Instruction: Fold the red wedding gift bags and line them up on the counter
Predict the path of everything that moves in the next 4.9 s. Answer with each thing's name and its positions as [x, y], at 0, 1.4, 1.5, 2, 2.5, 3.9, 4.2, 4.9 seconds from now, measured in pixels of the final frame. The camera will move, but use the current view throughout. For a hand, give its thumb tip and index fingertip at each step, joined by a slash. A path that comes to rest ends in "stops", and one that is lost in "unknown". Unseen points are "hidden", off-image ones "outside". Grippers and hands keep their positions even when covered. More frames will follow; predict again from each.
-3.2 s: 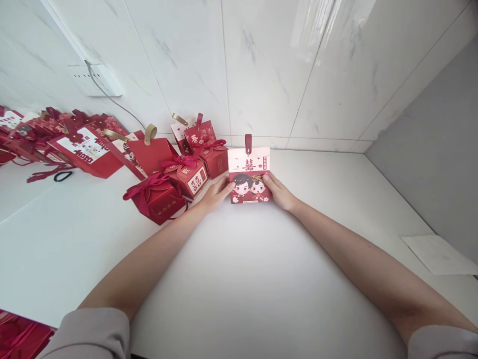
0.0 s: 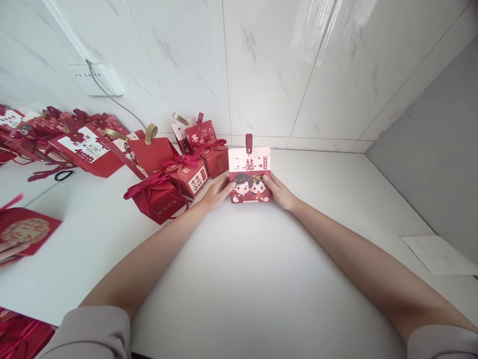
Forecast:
left hand: [236, 183]/[239, 180] [236, 183]/[239, 180] [236, 183]/[240, 180] [235, 183]/[239, 180] [236, 183]/[239, 179] [240, 193]/[229, 164] [229, 180]/[226, 168] [229, 181]/[229, 163]

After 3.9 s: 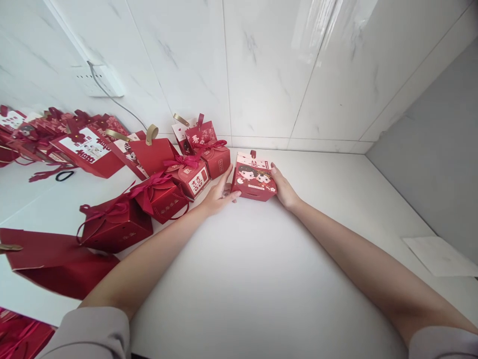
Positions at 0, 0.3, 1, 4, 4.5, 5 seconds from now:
red gift bag with cartoon couple and white flap: [253, 178] [248, 181] [248, 171] hidden outside outside
left hand: [240, 194]/[230, 165] [230, 180]/[227, 168] [230, 182]/[229, 164] unknown

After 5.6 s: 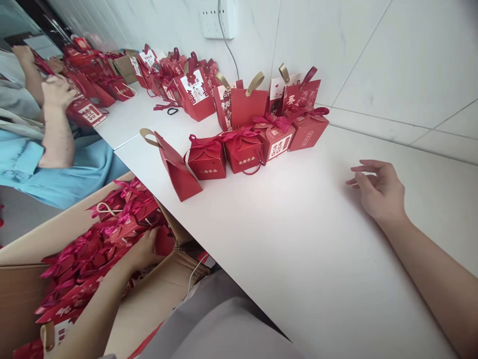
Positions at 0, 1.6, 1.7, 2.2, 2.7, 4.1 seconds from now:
red gift bag with window and gold loop: [179, 172] [179, 172] [179, 172] [179, 172] [179, 172] [174, 197]
left hand: [168, 255]/[161, 226] [156, 243]/[159, 249] [153, 242]/[155, 249] [156, 238]/[155, 239] [171, 227]/[169, 219] [172, 219]/[174, 199]
right hand: [357, 174]/[361, 163] [355, 175]/[357, 166] [355, 175]/[356, 166] [354, 176]/[355, 166] [352, 175]/[352, 166] [343, 174]/[338, 167]

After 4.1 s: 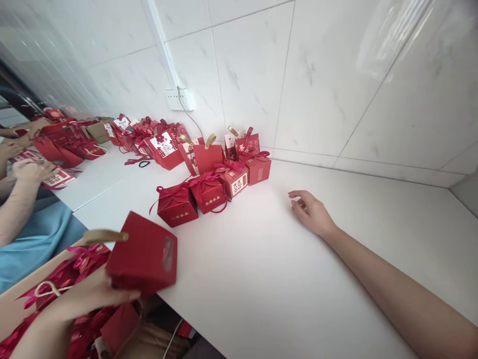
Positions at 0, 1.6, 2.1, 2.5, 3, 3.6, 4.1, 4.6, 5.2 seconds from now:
red gift bag with window and gold loop: [144, 255] [293, 200] [282, 181] [288, 179] [277, 181] [276, 178] [279, 179] stops
left hand: [140, 283]/[144, 258] [288, 208]/[285, 193] [261, 178]/[268, 178] [266, 183]/[274, 178] [262, 186]/[270, 178] [265, 179]/[274, 183] [266, 181]/[268, 181] unknown

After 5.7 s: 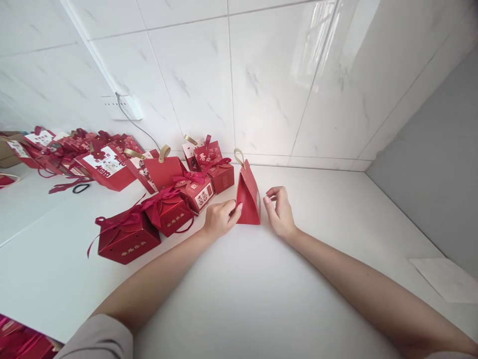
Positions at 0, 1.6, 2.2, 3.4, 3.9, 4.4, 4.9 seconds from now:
red gift bag with window and gold loop: [247, 196] [247, 193] [245, 194] [245, 193] [249, 191] [253, 184] [249, 190]
right hand: [264, 199]/[264, 195] [255, 214]/[260, 219] [253, 206]/[257, 209] [255, 215]/[260, 220] [256, 216]/[260, 220] [272, 193]/[278, 179] [260, 202]/[259, 208]

